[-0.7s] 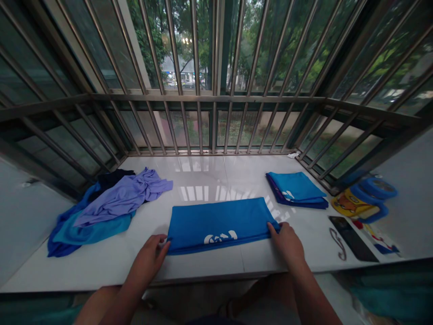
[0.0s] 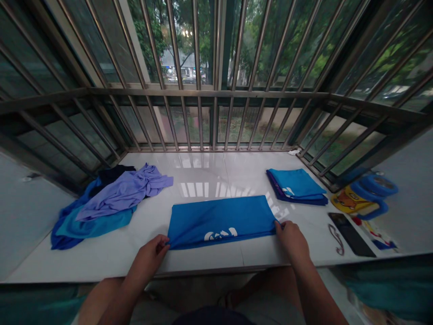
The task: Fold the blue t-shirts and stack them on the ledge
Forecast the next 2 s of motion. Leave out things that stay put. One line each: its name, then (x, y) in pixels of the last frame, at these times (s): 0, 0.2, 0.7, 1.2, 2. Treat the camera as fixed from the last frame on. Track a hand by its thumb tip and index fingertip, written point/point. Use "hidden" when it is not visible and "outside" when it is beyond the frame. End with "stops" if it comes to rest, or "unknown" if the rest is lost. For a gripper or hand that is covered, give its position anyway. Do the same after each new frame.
blue t-shirt with white print: (221, 221) (221, 221) (217, 225) (205, 225) (219, 229)
left hand: (168, 244)/(168, 242) (168, 246)/(169, 244) (169, 232)/(176, 232) (174, 232)/(176, 225) (202, 245)/(199, 245)
right hand: (276, 220)/(281, 227) (271, 224)/(277, 230) (238, 202)/(240, 196) (184, 249)/(177, 239) (236, 239)/(239, 232)

